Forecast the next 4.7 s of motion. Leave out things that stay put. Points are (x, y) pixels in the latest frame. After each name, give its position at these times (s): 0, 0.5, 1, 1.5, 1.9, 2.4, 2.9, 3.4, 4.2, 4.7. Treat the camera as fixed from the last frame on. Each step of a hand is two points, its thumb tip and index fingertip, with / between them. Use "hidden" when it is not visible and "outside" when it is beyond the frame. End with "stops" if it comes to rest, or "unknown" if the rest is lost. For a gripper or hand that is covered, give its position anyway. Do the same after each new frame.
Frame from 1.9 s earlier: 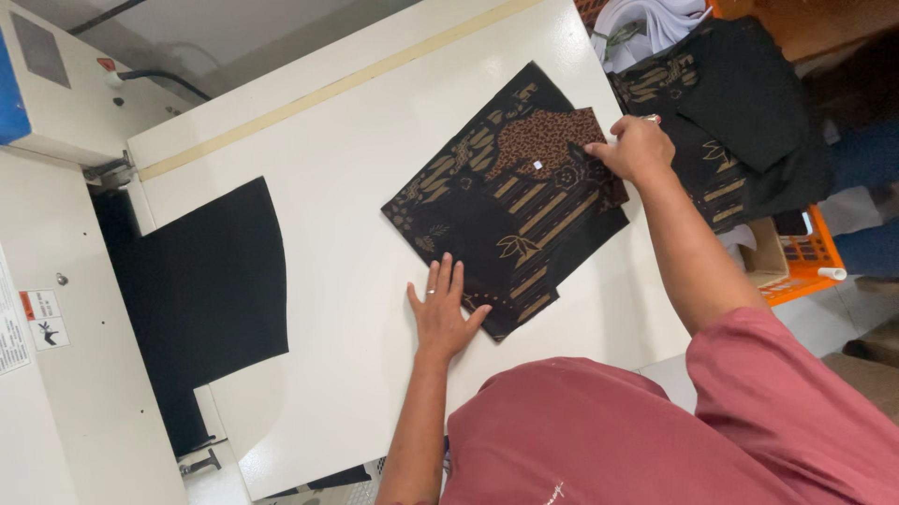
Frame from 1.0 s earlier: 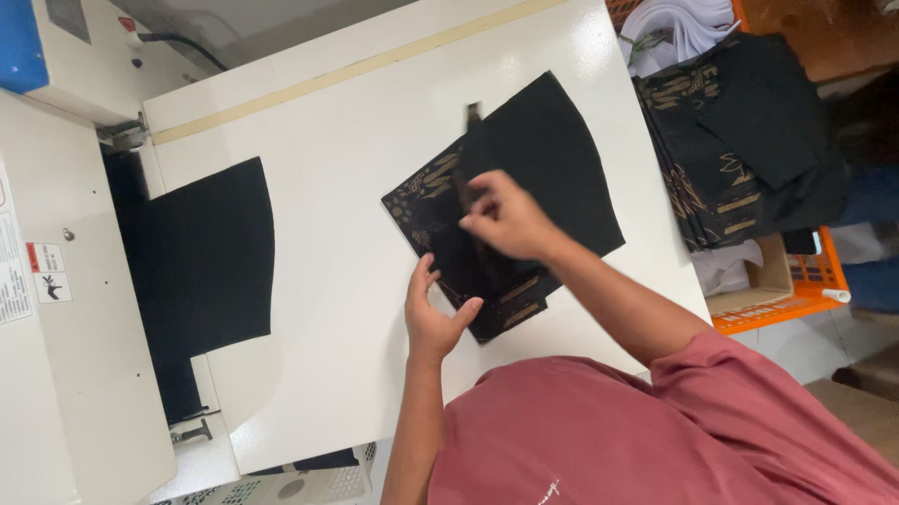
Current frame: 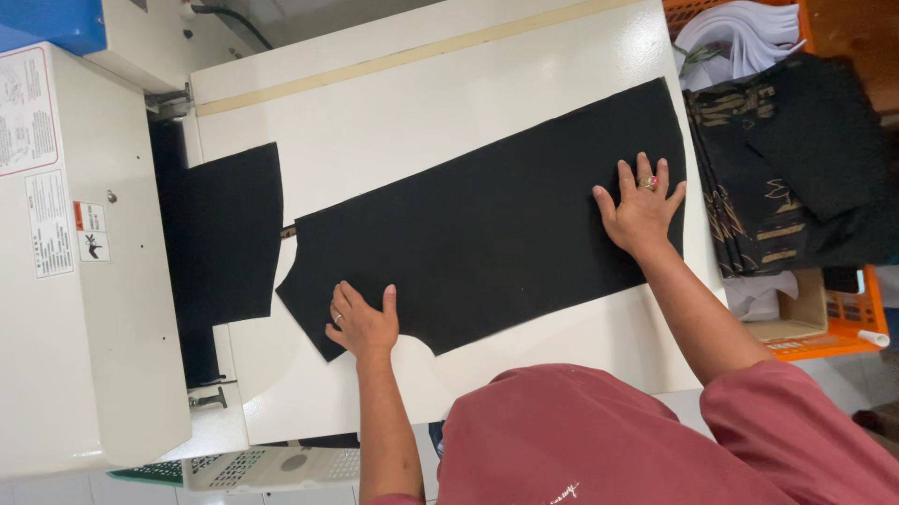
black batik fabric panel: (485, 231) (480, 235) (479, 234) (479, 233) (482, 234) (466, 230) (462, 236) (454, 224) (434, 213) (409, 208)
left hand: (393, 288)/(343, 283) (386, 293)/(339, 290) (387, 293)/(339, 290) (390, 294)/(339, 290) (391, 293)/(341, 289) (386, 279)/(341, 275) (393, 274)/(344, 268) (376, 252)/(328, 251) (357, 212)/(306, 219) (330, 208)/(277, 214)
right hand: (596, 190)/(623, 161) (569, 140)/(579, 112) (579, 125)/(577, 116) (588, 128)/(584, 124) (611, 139)/(627, 114) (623, 155)/(639, 128) (622, 161)/(653, 126) (606, 184)/(626, 156) (642, 200)/(663, 181) (642, 200)/(662, 182)

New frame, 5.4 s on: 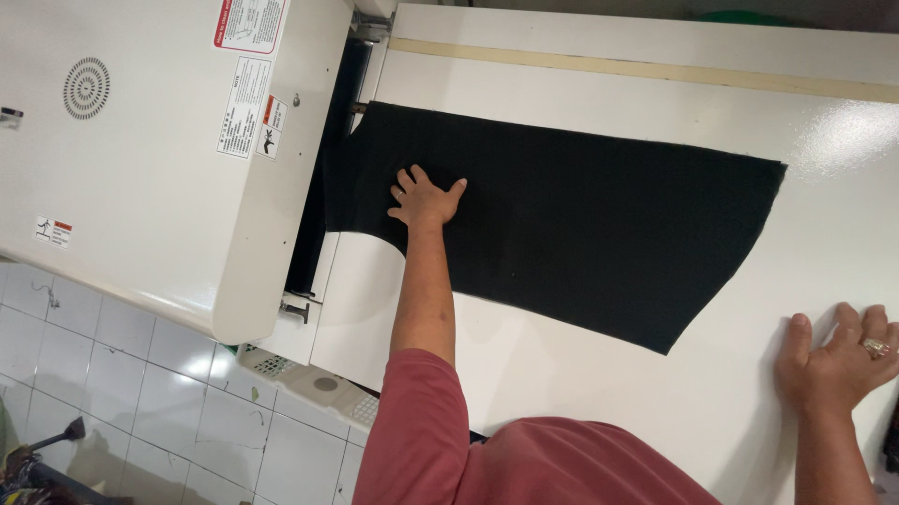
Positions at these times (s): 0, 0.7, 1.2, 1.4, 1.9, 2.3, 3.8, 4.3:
black batik fabric panel: (534, 217) (519, 205) (507, 200) (503, 202) (486, 196) (486, 195) (452, 210) (452, 210)
left hand: (464, 183)/(412, 166) (453, 177)/(401, 160) (441, 172)/(392, 159) (442, 170)/(394, 156) (577, 210)/(531, 159) (667, 237)/(636, 172) (487, 332)/(432, 314) (487, 339)/(437, 315)

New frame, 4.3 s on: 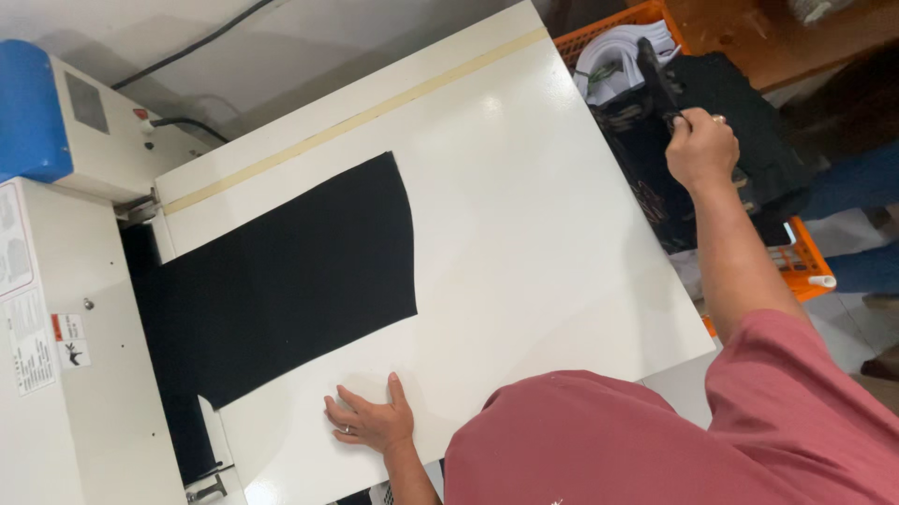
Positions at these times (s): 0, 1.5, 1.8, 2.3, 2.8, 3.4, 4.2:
black batik fabric panel: (695, 133) (547, 211) (553, 213) (523, 225) (435, 272) (420, 279) (433, 273)
left hand: (392, 377)/(336, 389) (388, 382)/(334, 389) (392, 376)/(340, 377) (406, 296)/(406, 288) (259, 343)/(257, 351) (243, 361)/(242, 362) (247, 341)/(229, 333)
right hand: (681, 124)/(683, 122) (537, 227)/(543, 224) (548, 204)/(551, 203) (426, 324)/(423, 319) (503, 250)/(506, 228) (542, 183)/(558, 154) (552, 180)/(570, 151)

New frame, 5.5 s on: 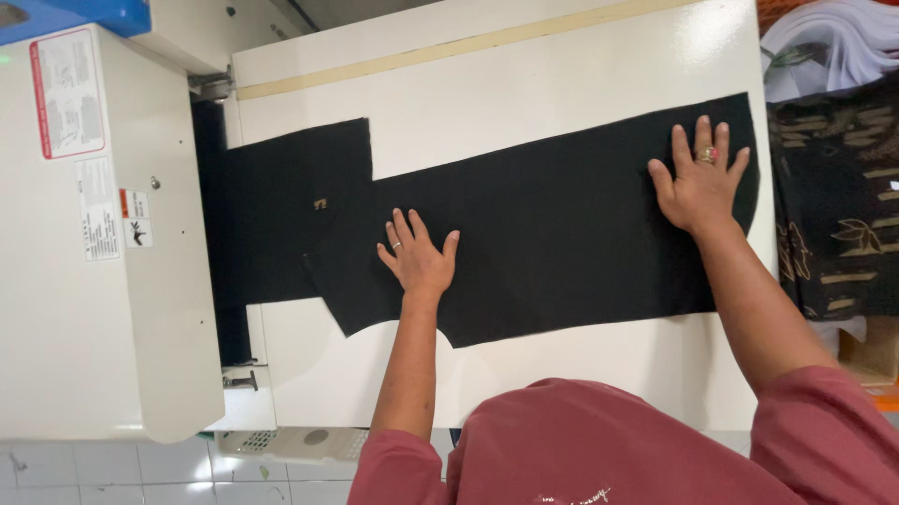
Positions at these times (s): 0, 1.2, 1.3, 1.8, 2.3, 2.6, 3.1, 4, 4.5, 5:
black batik fabric panel: (527, 236) (541, 237) (540, 236) (537, 235) (524, 217) (531, 218) (528, 217) (516, 221) (526, 235) (503, 223)
left hand: (456, 234)/(410, 213) (452, 260)/(404, 245) (449, 259)/(403, 245) (439, 270)/(392, 260) (445, 275)/(400, 261) (440, 276)/(396, 262) (441, 278)/(396, 262) (431, 277)/(389, 264) (418, 265)/(375, 254) (391, 249)/(348, 243)
right hand: (655, 165)/(681, 129) (652, 213)/(683, 174) (658, 216)/(689, 180) (664, 237)/(695, 202) (764, 257)/(777, 266) (717, 293)/(744, 301) (702, 295)/(711, 303) (655, 250)/(697, 209) (656, 224)/(698, 181) (623, 219)/(659, 176)

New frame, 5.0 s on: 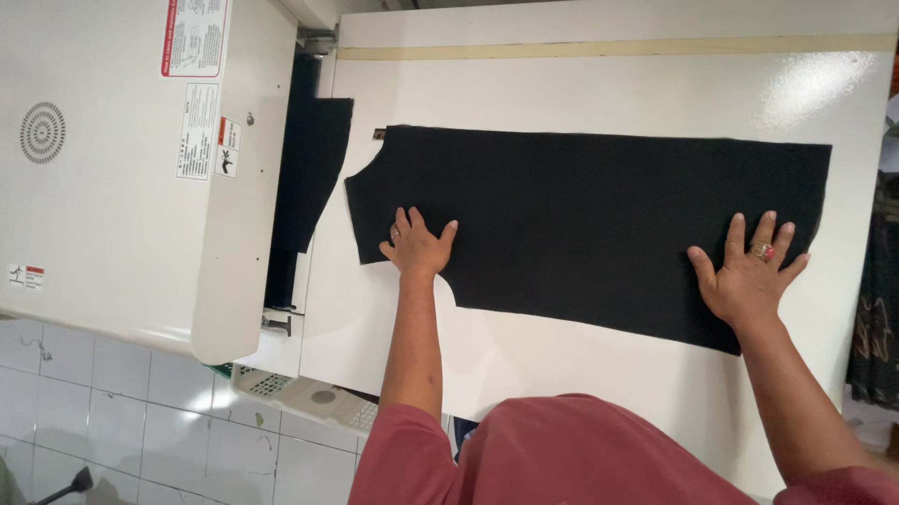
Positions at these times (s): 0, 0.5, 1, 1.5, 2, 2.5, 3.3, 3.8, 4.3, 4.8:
black batik fabric panel: (569, 227) (552, 211) (540, 203) (528, 197) (520, 190) (504, 190) (486, 185) (476, 184) (466, 183) (462, 176)
left hand: (453, 226)/(412, 210) (442, 211)/(401, 197) (466, 184)/(419, 172) (457, 173)/(412, 166) (475, 192)/(426, 178) (460, 188)/(414, 176) (444, 180)/(398, 170) (436, 179)/(390, 169) (426, 175)/(381, 167) (569, 189)/(526, 148)
right hand: (692, 253)/(740, 219) (683, 239)/(726, 203) (752, 269)/(799, 241) (754, 275)/(800, 253) (751, 272)/(798, 251) (751, 271)/(797, 251) (751, 270)/(798, 255) (754, 272)/(802, 252) (755, 271)/(804, 252) (747, 266)/(801, 244)

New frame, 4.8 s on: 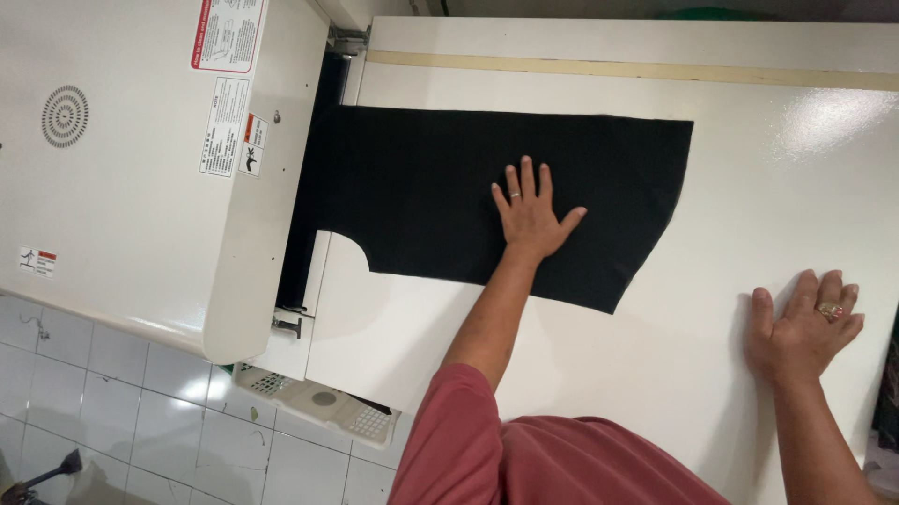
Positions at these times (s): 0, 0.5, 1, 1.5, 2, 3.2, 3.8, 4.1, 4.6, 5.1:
black batik fabric panel: (478, 196) (470, 200) (478, 224) stops
black batik fabric panel: hidden hidden hidden outside outside (792, 297) (748, 275) (735, 275) (738, 274) (772, 294)
left hand: (582, 210)/(540, 165) (652, 250)/(617, 189) (492, 298)/(440, 272) (472, 327)/(421, 307) (472, 328)/(423, 308) (461, 321)/(414, 304) (464, 323)/(418, 305) stops
right hand: (759, 298)/(815, 278) (755, 291)/(808, 273) (743, 288)/(795, 268) (792, 293)/(839, 276) (893, 326)/outside (660, 289)/(664, 280) (839, 309)/(870, 309) (837, 304)/(868, 305) (854, 294)/(887, 286) (765, 276)/(770, 275)

